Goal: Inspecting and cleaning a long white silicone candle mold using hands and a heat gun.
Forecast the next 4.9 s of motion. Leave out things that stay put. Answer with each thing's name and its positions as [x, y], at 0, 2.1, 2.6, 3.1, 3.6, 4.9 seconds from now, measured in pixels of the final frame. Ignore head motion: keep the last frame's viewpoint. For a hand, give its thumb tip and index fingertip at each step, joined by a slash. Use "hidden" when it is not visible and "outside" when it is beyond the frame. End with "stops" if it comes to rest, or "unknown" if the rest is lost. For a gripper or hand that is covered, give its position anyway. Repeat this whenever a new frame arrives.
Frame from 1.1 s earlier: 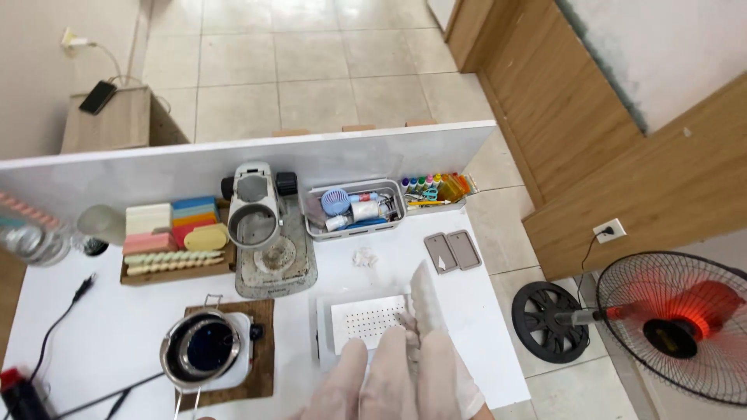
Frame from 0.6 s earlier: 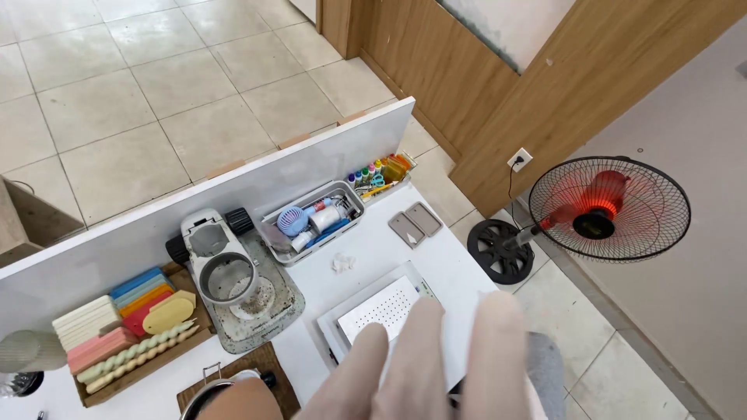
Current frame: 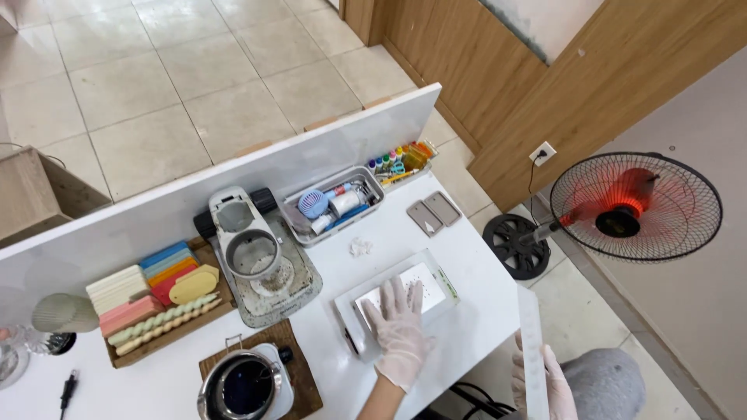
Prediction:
long white silicone candle mold: [532, 356] hidden [551, 294] [524, 308] [573, 321] outside
left hand: [434, 343]/[413, 282] [410, 318]/[407, 274] [424, 320]/[409, 278] [458, 296]/[450, 269] [556, 323]/[522, 273] outside

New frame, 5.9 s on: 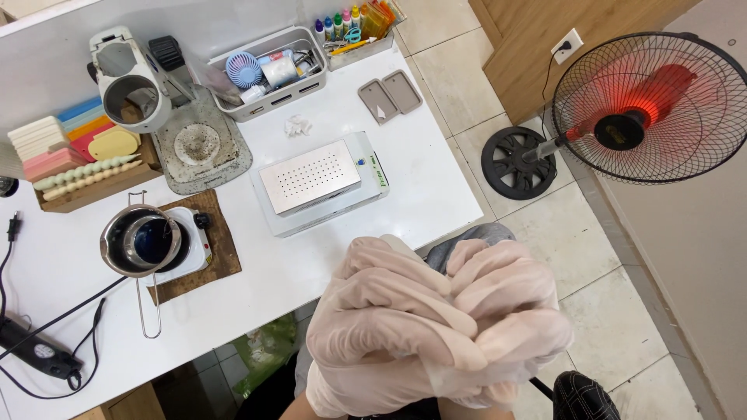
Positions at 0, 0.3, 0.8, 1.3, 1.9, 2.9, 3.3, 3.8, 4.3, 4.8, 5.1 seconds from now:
long white silicone candle mold: [455, 362] [453, 338] [437, 304] [403, 244] [406, 224] [327, 230] [345, 230] [352, 229] [329, 232] [311, 230] [289, 225]
left hand: [497, 380]/[460, 353] [486, 356]/[446, 323] [457, 318]/[422, 294] [403, 241]/[385, 221] [398, 209]/[391, 197] [282, 172]/[306, 184] [310, 176]/[328, 180] [313, 175]/[329, 183] [285, 179]/[301, 189] [261, 183]/[278, 187] [237, 184]/[260, 185]
right hand: [487, 409]/[471, 343] [480, 379]/[462, 319] [451, 306]/[447, 274] [419, 256]/[415, 230] [434, 221]/[426, 215] [346, 230]/[349, 241] [362, 219]/[355, 232] [370, 208]/[361, 227] [352, 237]/[345, 247] [345, 250]/[335, 250] [333, 261]/[347, 281]

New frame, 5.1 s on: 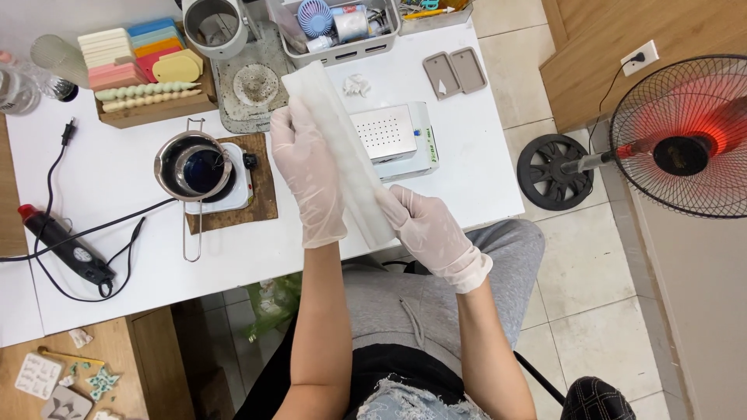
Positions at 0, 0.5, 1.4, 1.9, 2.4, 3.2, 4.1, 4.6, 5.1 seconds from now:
long white silicone candle mold: [342, 156] [340, 155] [383, 162] [435, 150] [476, 187] [471, 171] [459, 142] [487, 148] [432, 151]
left hand: [299, 105]/[319, 112] [291, 105]/[309, 107] [348, 129]/[373, 127] [445, 156]/[436, 123] [481, 200]/[489, 155] [480, 199]/[486, 157] [473, 165]/[469, 127] [485, 168]/[490, 115] [424, 130]/[424, 104]
right hand: [380, 199]/[387, 223] [384, 202]/[380, 226] [434, 160]/[413, 194] [466, 172]/[479, 130] [488, 195]/[515, 177] [491, 178]/[517, 165] [477, 151]/[500, 126] [516, 149]/[532, 129] [446, 154]/[454, 131]

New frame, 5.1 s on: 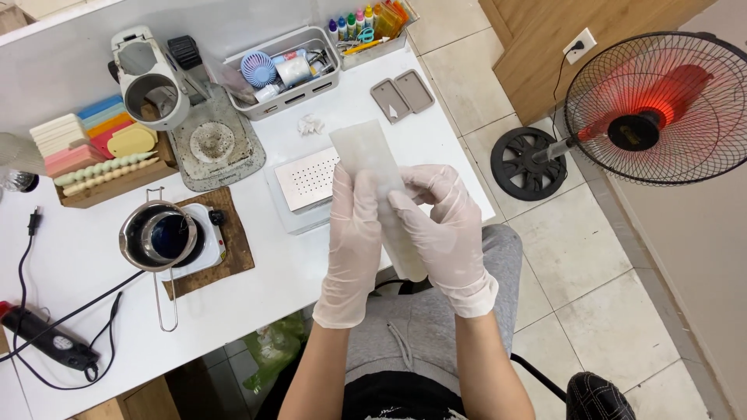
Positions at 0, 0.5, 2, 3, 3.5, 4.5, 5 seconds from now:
long white silicone candle mold: [381, 196] [383, 186] [356, 191] [326, 188] [350, 183] [341, 191] [336, 180]
left hand: [368, 179]/[367, 151] [385, 180]/[381, 161] [346, 172]/[350, 159] [310, 171]/[313, 167] [347, 191]/[338, 148] [343, 205]/[332, 156] [345, 199]/[334, 153]
right hand: [393, 198]/[396, 175] [397, 189]/[405, 175] [379, 206]/[381, 190] [356, 218]/[352, 200] [372, 208]/[372, 197] [386, 249]/[378, 231] [378, 243]/[377, 227]

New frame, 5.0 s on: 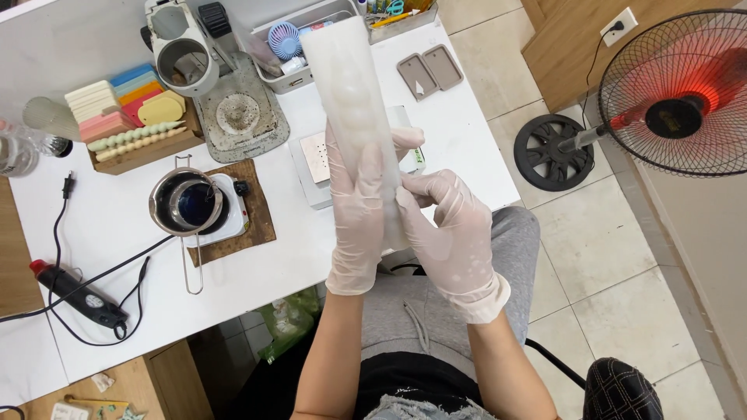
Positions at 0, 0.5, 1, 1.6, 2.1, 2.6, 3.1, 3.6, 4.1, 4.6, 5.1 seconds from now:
long white silicone candle mold: [360, 128] [342, 122] [324, 124] [332, 147] [379, 165] [402, 176] [404, 178] [408, 182] [410, 185] [408, 180] [414, 180]
left hand: [368, 147]/[359, 101] [351, 133]/[335, 88] [326, 123]/[328, 94] [304, 127]/[323, 111] [352, 141]/[381, 131] [379, 149]/[409, 142] [386, 152]/[408, 143] [394, 154]/[425, 145] [395, 156]/[417, 151] [396, 155]/[422, 141] [401, 153]/[426, 145]
right hand: [398, 197]/[399, 181] [392, 202]/[392, 190] [393, 203]/[386, 197] [415, 184]/[391, 181] [394, 208]/[402, 150] [396, 216]/[409, 157] [399, 219]/[412, 166] [398, 220]/[410, 176] [396, 222]/[404, 189] [399, 231]/[406, 204] [401, 223]/[417, 189]

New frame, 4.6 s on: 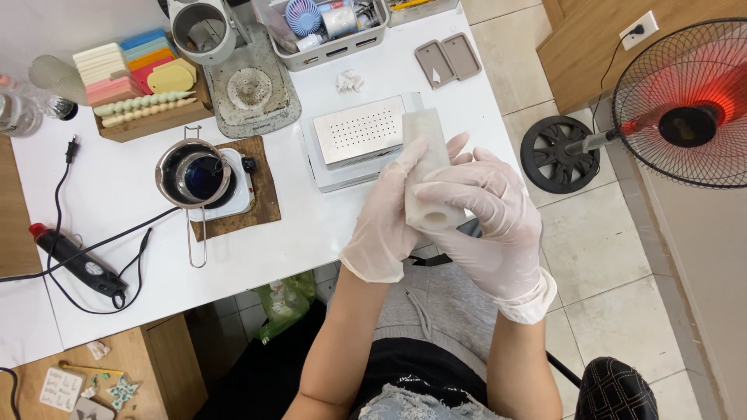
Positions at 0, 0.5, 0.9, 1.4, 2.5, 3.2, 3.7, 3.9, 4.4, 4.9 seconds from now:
long white silicone candle mold: [428, 169] [435, 169] [441, 172] [464, 177] [479, 241] [474, 236] [462, 231] [456, 231] stops
left hand: [416, 143]/[442, 131] [422, 141]/[446, 136] [434, 148]/[459, 147] [426, 202]/[413, 162] [442, 241]/[458, 233] [438, 243]/[456, 237] [449, 237]/[449, 214] [435, 231]/[443, 207] [440, 226]/[446, 196] [432, 218]/[436, 179]
right hand: [417, 221]/[428, 193] [420, 213]/[441, 178] [430, 199]/[448, 185] [456, 218]/[488, 203] [456, 296]/[502, 262] [450, 295]/[498, 261] [442, 265]/[479, 228] [429, 260]/[464, 223] [437, 253]/[469, 220] [438, 257]/[473, 212]

